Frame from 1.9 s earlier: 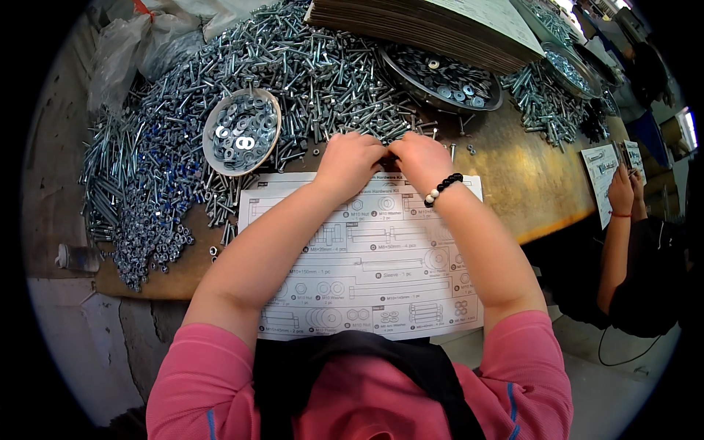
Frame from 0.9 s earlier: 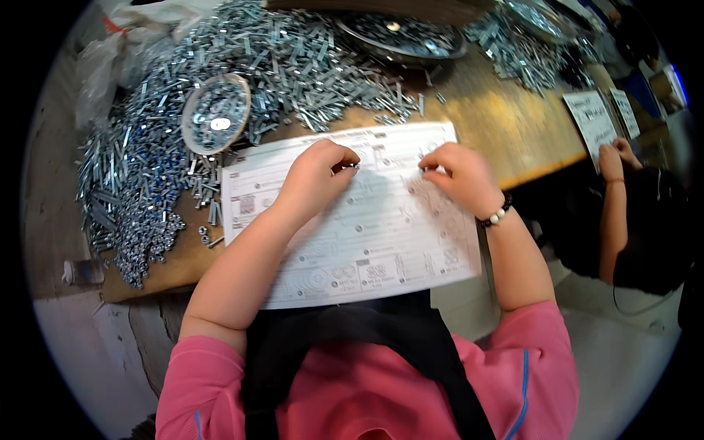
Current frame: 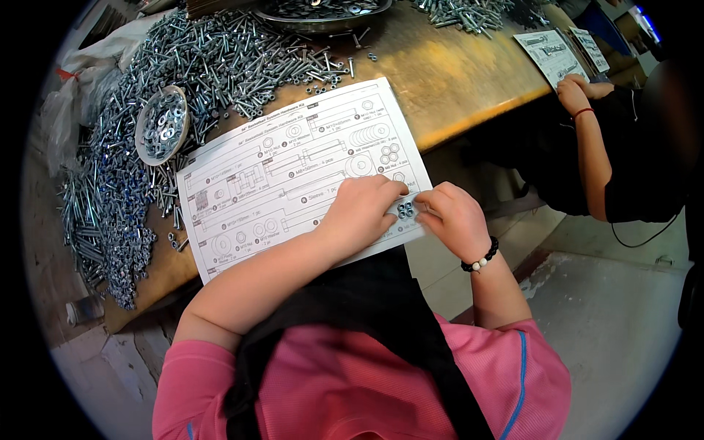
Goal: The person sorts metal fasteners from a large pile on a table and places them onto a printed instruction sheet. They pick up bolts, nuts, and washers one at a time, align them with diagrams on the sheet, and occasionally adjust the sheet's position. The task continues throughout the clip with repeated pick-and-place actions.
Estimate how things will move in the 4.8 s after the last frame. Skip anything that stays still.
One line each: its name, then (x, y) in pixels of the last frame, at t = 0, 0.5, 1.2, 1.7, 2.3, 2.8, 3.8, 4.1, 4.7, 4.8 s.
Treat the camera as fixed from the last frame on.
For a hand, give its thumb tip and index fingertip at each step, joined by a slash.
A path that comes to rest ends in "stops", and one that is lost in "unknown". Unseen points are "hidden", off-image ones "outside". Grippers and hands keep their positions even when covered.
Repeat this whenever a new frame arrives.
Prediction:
bunch of medium steel bolts: hidden hidden hidden hidden (328, 45) (327, 44) (400, 118) (394, 138) (380, 217) (382, 219)
bunch of medium steel bolts: hidden hidden hidden hidden hidden (312, 60) (325, 55) (274, 69) (352, 215) (352, 210)
left hand: (394, 213)/(402, 193) (399, 221)/(398, 200) (256, 127)/(252, 111) (302, 77)/(295, 69) (283, 65)/(290, 56) (300, 78)/(308, 72) (309, 81)/(313, 76) (281, 82)/(280, 75) (356, 222)/(352, 209) (353, 221)/(349, 208)
right hand: (422, 216)/(422, 204) (429, 206)/(424, 192) (363, 91)/(360, 85) (323, 70)/(327, 62) (326, 49)/(328, 45) (336, 47)/(335, 43) (418, 118)/(411, 109) (409, 140)/(403, 129) (388, 220)/(387, 211) (386, 222)/(386, 214)

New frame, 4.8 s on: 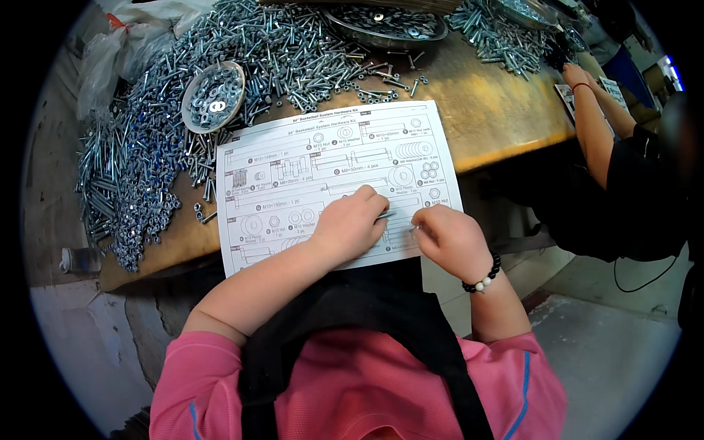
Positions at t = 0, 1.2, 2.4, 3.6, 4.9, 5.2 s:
bunch of medium steel bolts: (416, 227) (392, 224) (409, 236) stops
bunch of medium steel bolts: (386, 216) (383, 220) (409, 228) stops
left hand: (385, 227)/(382, 214) (367, 235)/(375, 220) (398, 251)/(404, 225) (386, 240)/(392, 217) (195, 206)/(186, 194) (197, 229)/(184, 208)
right hand: (418, 231)/(419, 223) (404, 232)/(407, 225) (425, 245)/(428, 236) (431, 243)/(435, 221) (211, 205)/(212, 204) (206, 203)/(208, 202)

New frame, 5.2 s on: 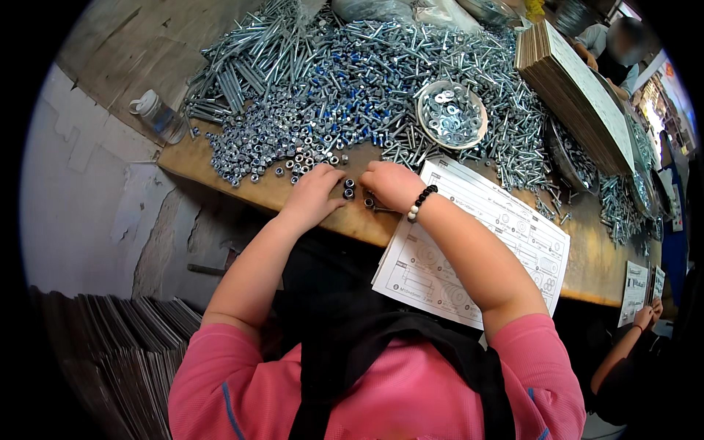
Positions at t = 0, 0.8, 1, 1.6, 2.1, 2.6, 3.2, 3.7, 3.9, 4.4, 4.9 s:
large hex lock nut: hidden (367, 196) (418, 189) (525, 219) (506, 220) stops
large hex lock nut: hidden hidden (425, 189) (529, 223) (531, 230) (547, 297) stops
large hex lock nut: (349, 184) (349, 184) (352, 184) (346, 183) (444, 254) (450, 264) stops
large hex lock nut: (349, 194) (351, 194) (348, 190) hidden hidden (432, 258) (479, 302) stops
large hex lock nut: hidden (340, 194) (344, 192) hidden hidden hidden hidden (477, 300) stops
left hand: (342, 201)/(344, 175) (343, 198)/(340, 179) (351, 197)/(351, 178) (344, 190)/(345, 177) (429, 258)/(437, 245) (423, 264)/(430, 251) (468, 307)/(479, 296) (422, 266)/(432, 253) (380, 219)/(385, 202) (374, 199)/(375, 188) (350, 101)/(349, 80)
right hand: (371, 188)/(370, 188) (374, 200)/(368, 193) (424, 197)/(419, 184) (520, 224)/(519, 216) (522, 233)/(525, 225) (543, 300)/(544, 291) (541, 296)/(547, 286) (518, 281)/(522, 269) (492, 265)/(493, 254) (414, 202)/(414, 195) (425, 194)/(427, 198)

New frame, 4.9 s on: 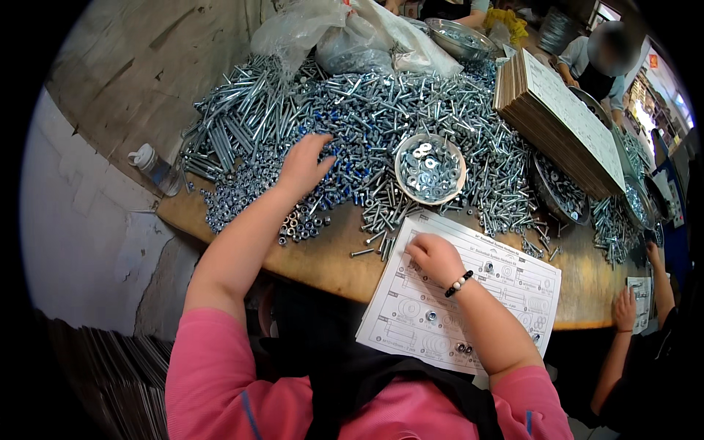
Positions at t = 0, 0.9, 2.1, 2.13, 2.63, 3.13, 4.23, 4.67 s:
pair of long steel bolts: hidden (346, 95) (434, 219) (436, 221) (480, 294) (472, 285) (493, 290) (493, 290)
pair of long steel bolts: hidden hidden (467, 226) (481, 232) (507, 292) (515, 288) (514, 295) (514, 296)
left hand: (334, 160)/(332, 139) (339, 108)/(348, 99) (438, 225)/(449, 217) (441, 225)/(452, 216) (473, 288)/(482, 283) (464, 285)/(470, 272) (469, 303)/(483, 287) (318, 245)/(310, 222)
right hand: (409, 248)/(413, 250) (408, 254)/(412, 255) (493, 219)/(473, 213) (506, 221)/(486, 216) (508, 300)/(517, 297) (515, 286)/(517, 283) (513, 301)/(520, 289) (478, 291)/(481, 279)

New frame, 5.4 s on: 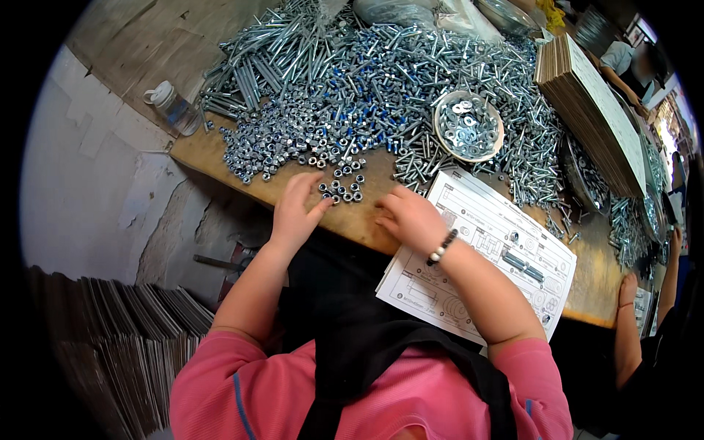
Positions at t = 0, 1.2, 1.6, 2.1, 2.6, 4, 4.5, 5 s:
steel hex nut: (347, 197) (338, 201) (383, 212) (538, 241) (450, 221) hidden hidden hidden
short blue-tipped bolts: hidden hidden hidden hidden hidden (361, 146) (349, 146) (391, 161)
short blue-tipped bolts: hidden hidden hidden hidden hidden (372, 146) (365, 141) (411, 144)
left hand: (332, 204)/(324, 176) (328, 207)/(326, 188) (320, 202)/(317, 189) (334, 200)/(335, 186) (339, 183)/(338, 171) (359, 153)/(357, 148) (345, 151)/(342, 144) (385, 159)/(385, 150)
right hand: (381, 220)/(382, 208) (349, 214)/(347, 206) (392, 217)/(390, 206) (532, 245)/(534, 238) (446, 228)/(447, 219) (383, 152)/(381, 151) (370, 151)/(372, 150) (414, 151)/(412, 150)

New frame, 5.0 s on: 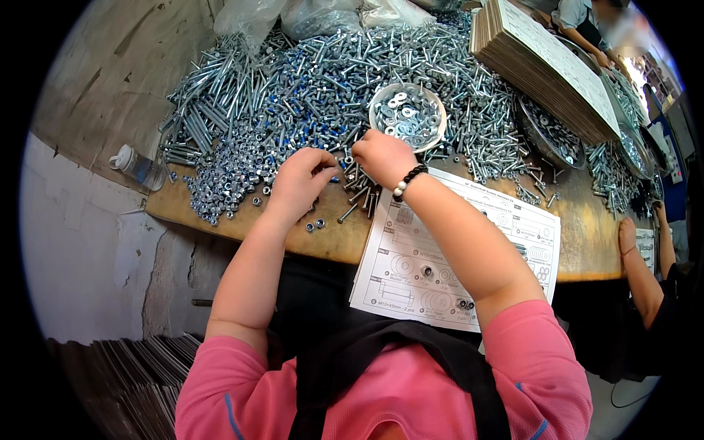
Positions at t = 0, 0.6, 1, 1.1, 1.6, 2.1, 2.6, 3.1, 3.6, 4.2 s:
short blue-tipped bolts: (334, 174) (406, 207) (447, 228) (449, 229) stops
short blue-tipped bolts: (355, 151) (416, 197) (454, 229) (457, 230) stops
extra-long steel bolt: hidden hidden hidden hidden hidden hidden hidden (193, 125) (197, 128) (307, 109)
extra-long steel bolt: hidden hidden hidden hidden hidden hidden hidden (199, 121) (203, 125) (315, 106)
left hand: (332, 172)/(329, 163) (351, 199)/(350, 190) (442, 230)/(443, 224) (443, 228)/(444, 222) (442, 238)/(448, 218) (452, 238)/(457, 219) (456, 238)/(460, 219) (231, 134)/(222, 129) (213, 135)/(203, 144) (304, 143)/(305, 146)
right hand: (361, 156)/(359, 156) (381, 175)/(383, 171) (457, 224)/(459, 223) (458, 226)/(460, 225) (460, 244)/(467, 240) (471, 238)/(472, 239) (471, 242)/(472, 238) (486, 253)/(486, 245) (462, 245)/(462, 236) (408, 204)/(402, 177)

